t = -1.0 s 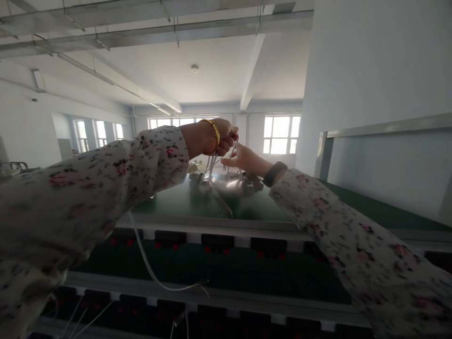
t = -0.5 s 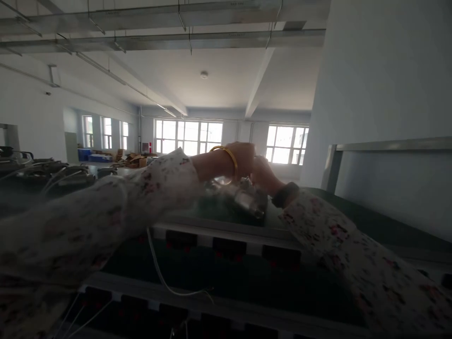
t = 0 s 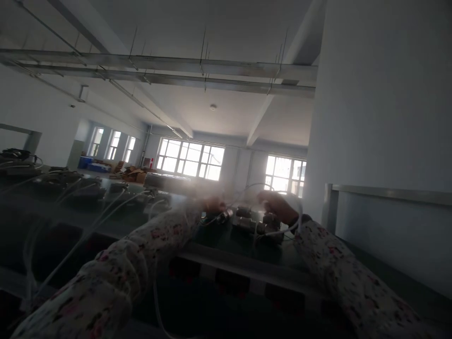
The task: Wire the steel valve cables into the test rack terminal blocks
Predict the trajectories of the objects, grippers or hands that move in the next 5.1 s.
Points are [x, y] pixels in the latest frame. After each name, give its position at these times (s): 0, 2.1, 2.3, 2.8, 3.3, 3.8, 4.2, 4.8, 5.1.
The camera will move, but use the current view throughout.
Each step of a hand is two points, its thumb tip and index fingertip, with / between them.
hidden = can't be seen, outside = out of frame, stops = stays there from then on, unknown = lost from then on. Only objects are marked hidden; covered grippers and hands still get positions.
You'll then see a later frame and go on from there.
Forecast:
white valve cable: hidden [37, 259] [23, 260] outside outside outside outside outside outside
left hand: [230, 208]/[226, 207] outside outside outside outside outside outside outside outside/[1, 206]
right hand: [259, 192]/[258, 200] [38, 235]/[52, 235] outside outside outside outside outside outside outside

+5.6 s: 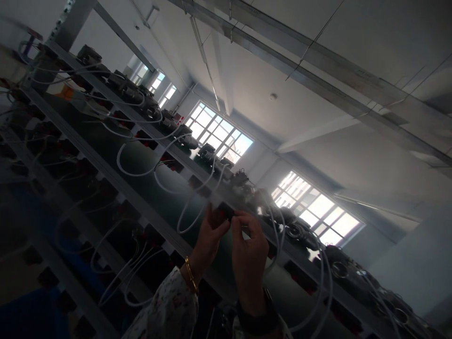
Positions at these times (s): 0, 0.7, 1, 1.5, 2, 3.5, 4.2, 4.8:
white valve cable: [276, 247] [280, 251] [280, 266] stops
white valve cable: hidden hidden [288, 235] [296, 299] [311, 305] [304, 272] [292, 246] [292, 248]
left hand: [232, 220]/[222, 199] [231, 223]/[216, 202] [262, 315]/[262, 286] [240, 336]/outside [266, 322]/[260, 333] [278, 285]/[272, 298] [272, 253]/[246, 225] [271, 252]/[249, 228]
right hand: [237, 219]/[234, 222] [240, 225]/[241, 223] [280, 322]/[268, 320] outside [262, 330]/[264, 338] [286, 291]/[283, 300] [282, 263]/[279, 269] [280, 263]/[278, 269]

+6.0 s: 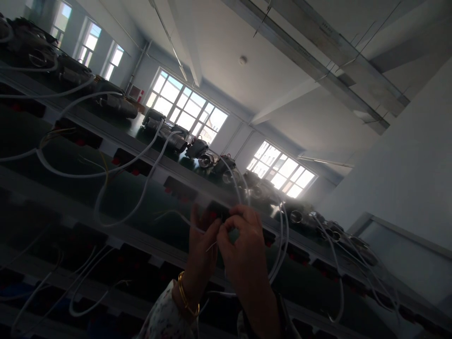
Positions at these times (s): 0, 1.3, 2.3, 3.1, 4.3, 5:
white valve cable: [249, 202] [246, 234] stops
white valve cable: [280, 250] [306, 295] [314, 286] [313, 285] [296, 261] [286, 266]
left hand: [223, 218]/[203, 197] outside [288, 301]/[280, 308] [290, 297]/[277, 291] [288, 270]/[280, 276] [271, 244]/[255, 221]
right hand: [227, 227]/[224, 237] outside/[260, 315] [293, 304]/[287, 310] [288, 296]/[280, 306] [292, 278]/[289, 286] [279, 250]/[278, 251]

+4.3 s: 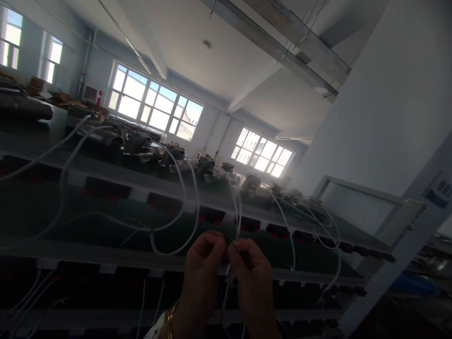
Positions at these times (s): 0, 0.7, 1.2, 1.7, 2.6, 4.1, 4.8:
white valve cable: [237, 231] [234, 238] [220, 248] [218, 252] [235, 249] stops
white valve cable: hidden hidden hidden hidden [245, 265] [302, 247] [295, 240]
left hand: [224, 241]/[220, 249] [218, 222]/[205, 204] [211, 219]/[207, 207] [209, 219]/[203, 205] [254, 316]/[259, 315] [292, 265]/[279, 255] [280, 255]/[271, 256]
right hand: [230, 248]/[230, 255] [224, 225]/[224, 226] [217, 226]/[215, 232] [216, 225]/[215, 231] [250, 322]/[237, 305] [296, 264]/[292, 271] [278, 259]/[277, 270]

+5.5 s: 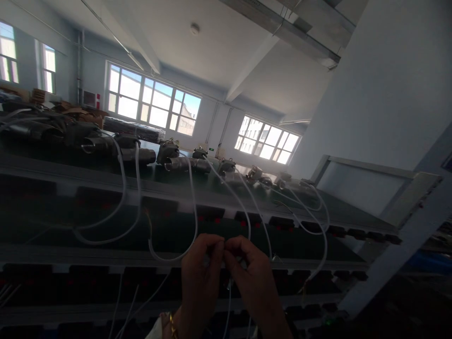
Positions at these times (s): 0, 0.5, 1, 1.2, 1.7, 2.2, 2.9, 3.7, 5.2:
white valve cable: [249, 226] [248, 227] [249, 228] [249, 229] [249, 230] [248, 227] [256, 211] [253, 214] [249, 227]
left hand: [221, 244]/[223, 246] [217, 241]/[217, 247] [222, 242]/[221, 239] [225, 242]/[222, 245] [226, 240]/[223, 243] [221, 240]/[222, 245] [216, 226]/[214, 227] [210, 219]/[198, 201] [243, 262]/[248, 259]
right hand: [223, 249]/[222, 255] [225, 245]/[224, 254] [226, 247]/[225, 256] [228, 247]/[226, 254] [230, 245]/[228, 253] [225, 248]/[224, 255] [227, 226]/[226, 230] [217, 225]/[214, 227] [264, 256]/[269, 241]

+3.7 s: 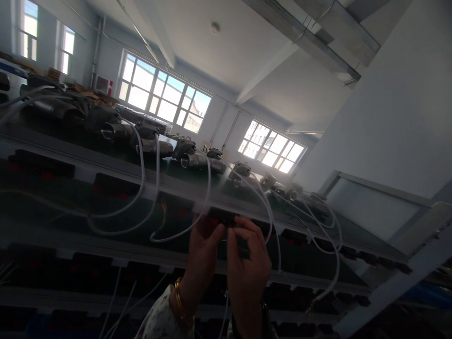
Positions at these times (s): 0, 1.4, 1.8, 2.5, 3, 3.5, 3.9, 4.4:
white valve cable: [270, 224] [264, 237] stops
white valve cable: [277, 240] [271, 225] [372, 267] [329, 232] [324, 250] [325, 261] [320, 257] [316, 246]
left hand: [226, 224]/[212, 203] [276, 281]/[279, 277] [273, 180]/[268, 169] [300, 224]/[287, 219] [294, 251]/[276, 233] [299, 270]/[289, 274] [291, 266]/[281, 262] [266, 238]/[256, 235]
right hand: [233, 231]/[231, 233] [275, 269]/[279, 253] [411, 307]/[379, 292] [335, 256]/[326, 266] [297, 276]/[289, 288] [291, 276]/[288, 283] [292, 267]/[289, 274] [282, 246]/[285, 256]

